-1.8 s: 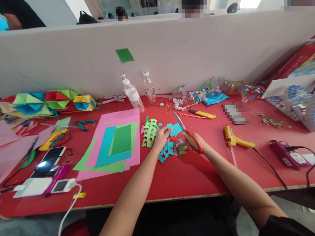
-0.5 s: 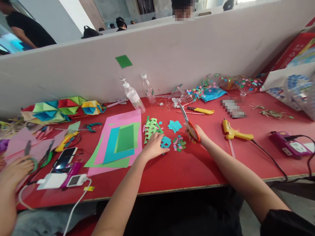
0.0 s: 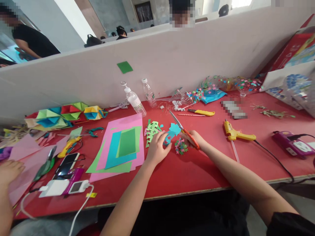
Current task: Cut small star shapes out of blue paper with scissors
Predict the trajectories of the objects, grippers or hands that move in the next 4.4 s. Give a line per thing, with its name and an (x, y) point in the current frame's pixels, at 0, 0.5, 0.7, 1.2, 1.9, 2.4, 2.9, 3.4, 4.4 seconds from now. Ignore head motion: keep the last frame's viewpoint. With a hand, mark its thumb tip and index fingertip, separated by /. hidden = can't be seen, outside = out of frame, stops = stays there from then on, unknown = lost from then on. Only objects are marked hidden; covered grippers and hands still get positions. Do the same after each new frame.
red-handled scissors: (185, 132) (196, 121) (191, 127) (185, 130) (181, 139) (181, 140) stops
blue paper with star cutouts: (170, 136) (178, 127) (173, 132) (170, 133) (152, 129) (153, 129) (150, 130) (150, 129) (149, 127)
left hand: (170, 142)/(170, 134) (176, 137)/(172, 129) (178, 139)/(180, 141) (177, 137)/(175, 144) (160, 130)/(160, 133) (160, 130)/(161, 133) (158, 130)/(160, 132) (158, 130)/(160, 132) (156, 129)/(157, 131)
right hand: (178, 133)/(184, 140) (187, 126)/(191, 133) (183, 130)/(187, 137) (178, 138)/(183, 142) (175, 146)/(184, 150) (175, 146)/(184, 152) (174, 148)/(181, 153) (173, 148)/(182, 153) (173, 146)/(182, 152)

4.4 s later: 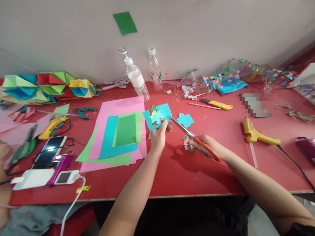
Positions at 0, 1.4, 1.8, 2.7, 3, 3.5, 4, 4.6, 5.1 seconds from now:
blue paper with star cutouts: (157, 116) (157, 120) (157, 122) (157, 121) (158, 114) (159, 113) (159, 111) (160, 110) (164, 108)
left hand: (166, 119)/(166, 121) (167, 120)/(169, 127) (168, 121)/(171, 128) (168, 121)/(169, 128) (165, 119)/(162, 121) (167, 118)/(165, 121) (163, 117)/(161, 119) (164, 117)/(161, 119) (165, 118)/(166, 124)
right hand: (187, 143)/(195, 151) (184, 143)/(192, 151) (183, 143)/(190, 154) (182, 143)/(192, 152) stops

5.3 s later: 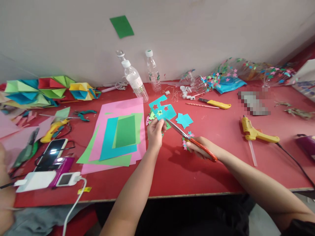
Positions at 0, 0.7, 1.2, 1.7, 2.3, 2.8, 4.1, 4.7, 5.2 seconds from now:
blue paper with star cutouts: (162, 109) (163, 109) (163, 109) (162, 109) (159, 112) (160, 113) (164, 109) (171, 112) (173, 113)

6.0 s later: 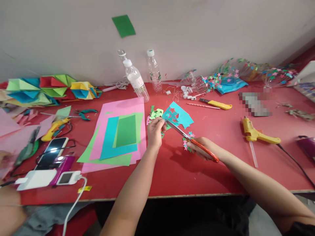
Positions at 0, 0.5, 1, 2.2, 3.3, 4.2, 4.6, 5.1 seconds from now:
blue paper with star cutouts: (175, 115) (175, 115) (173, 113) (169, 110) (173, 118) (175, 121) (176, 121) (178, 121)

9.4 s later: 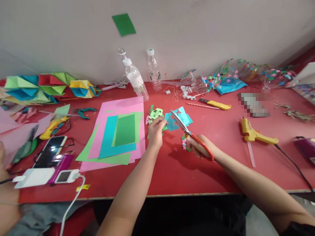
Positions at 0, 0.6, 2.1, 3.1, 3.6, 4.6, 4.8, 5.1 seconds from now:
red-handled scissors: (190, 134) (203, 123) (206, 118) (194, 136) (193, 138) stops
blue paper with star cutouts: (176, 119) (170, 120) (188, 130) (160, 108) (164, 109) (166, 109) stops
left hand: (165, 120)/(166, 124) (161, 118)/(162, 122) (176, 122)/(180, 126) (164, 118)/(162, 119) (166, 119)/(164, 120) (168, 119)/(167, 121) stops
right hand: (183, 139)/(190, 149) (196, 122)/(196, 131) (197, 127)/(208, 134) (186, 142)/(196, 145) (186, 144)/(190, 150) (183, 140)/(192, 148) stops

